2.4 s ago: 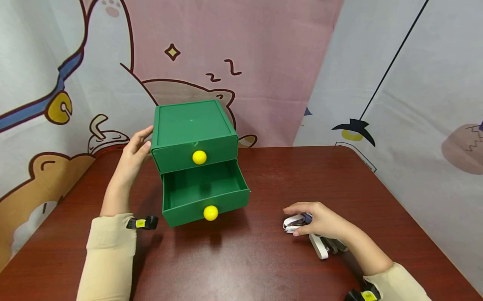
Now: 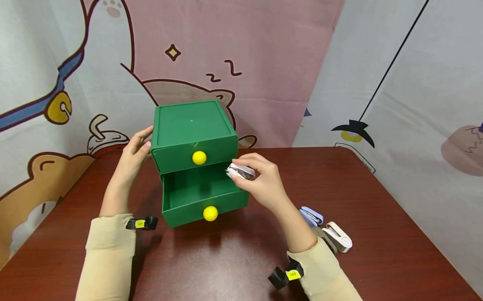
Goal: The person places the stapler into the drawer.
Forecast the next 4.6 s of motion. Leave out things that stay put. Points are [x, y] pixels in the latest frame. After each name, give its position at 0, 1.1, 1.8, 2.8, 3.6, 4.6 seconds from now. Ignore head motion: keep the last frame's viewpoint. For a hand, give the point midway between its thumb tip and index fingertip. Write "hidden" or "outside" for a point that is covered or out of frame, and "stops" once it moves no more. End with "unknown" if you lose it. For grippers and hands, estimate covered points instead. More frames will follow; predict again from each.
small white stapler: [241, 172] [226, 188] stops
light blue stapler: [311, 217] [311, 217] [311, 217] [311, 217] [309, 217] [285, 189]
right hand: [238, 171] [232, 176] [266, 189] [306, 205] [308, 214] [283, 184]

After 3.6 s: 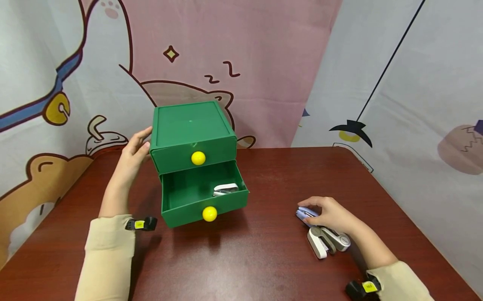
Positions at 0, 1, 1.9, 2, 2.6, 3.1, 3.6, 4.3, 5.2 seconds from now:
light blue stapler: [308, 217] [283, 188] [233, 178] [226, 177] [219, 186] [220, 189] stops
right hand: [307, 214] [282, 184] [230, 176] [224, 176] [210, 184] [216, 185] [235, 192] [275, 202] [321, 216]

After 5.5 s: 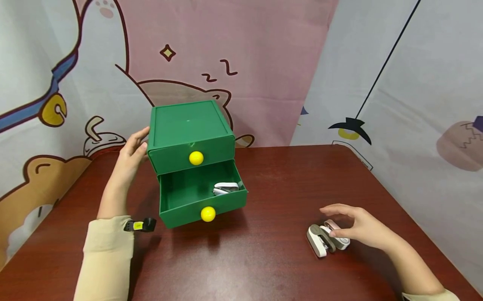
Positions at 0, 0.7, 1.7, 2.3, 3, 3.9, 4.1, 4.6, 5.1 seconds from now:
pale pink and white stapler: [337, 236] [336, 234] [317, 213] [281, 203] [237, 189] [210, 184] [185, 185] stops
right hand: [331, 223] [337, 233] [320, 212] [283, 202] [239, 191] [212, 182] [214, 181] [224, 186] [226, 210]

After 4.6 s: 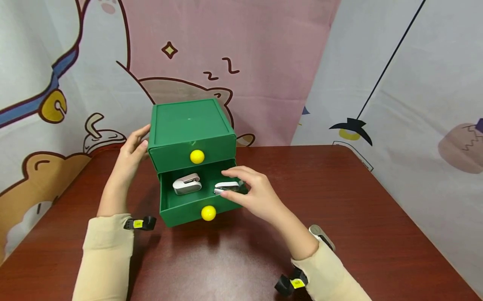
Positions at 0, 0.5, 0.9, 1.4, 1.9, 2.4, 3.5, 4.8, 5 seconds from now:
green drawer with yellow knob: [204, 201] [204, 201] [204, 201] [201, 196] [198, 181] [198, 176] stops
green drawer with yellow knob: hidden hidden hidden hidden [197, 198] [197, 198] [199, 194] [203, 206] [203, 209]
right hand: [226, 185] [228, 210] [215, 219] [208, 209] [205, 187] [204, 179] [206, 198] [210, 215] [212, 220]

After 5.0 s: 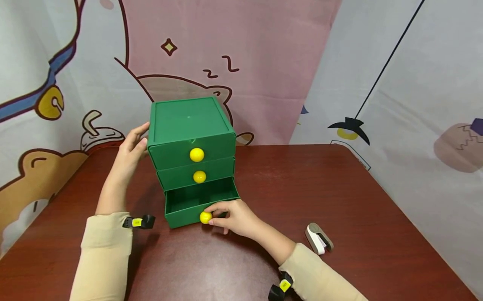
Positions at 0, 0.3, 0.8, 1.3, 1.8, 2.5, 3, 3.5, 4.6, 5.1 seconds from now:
olive gray and white stapler: [319, 238] [319, 238] [319, 238] [319, 238] [319, 238] [318, 238] [304, 229] [283, 214] [239, 188] [223, 187]
right hand: [211, 218] [217, 221] [254, 216] [293, 219] [313, 229] [322, 238] [307, 229] [286, 215] [242, 189] [227, 188]

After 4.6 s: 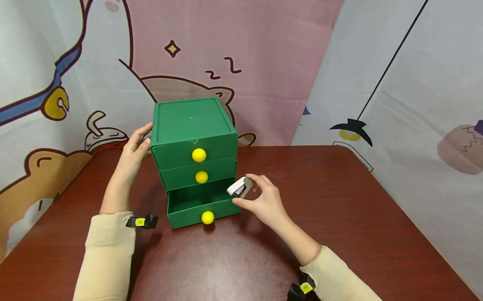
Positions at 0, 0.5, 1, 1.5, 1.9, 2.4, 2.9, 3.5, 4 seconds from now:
olive gray and white stapler: [241, 188] [224, 187] [221, 188] [225, 198] [225, 198] [225, 198] [225, 198] hidden hidden
green drawer with yellow knob: [204, 207] [204, 207] [204, 207] [204, 207] [204, 207] [204, 207] [204, 208] [203, 199] [201, 192]
right hand: [244, 189] [229, 188] [225, 189] [226, 189] [221, 194] [213, 216] [210, 222] [209, 205] [207, 196]

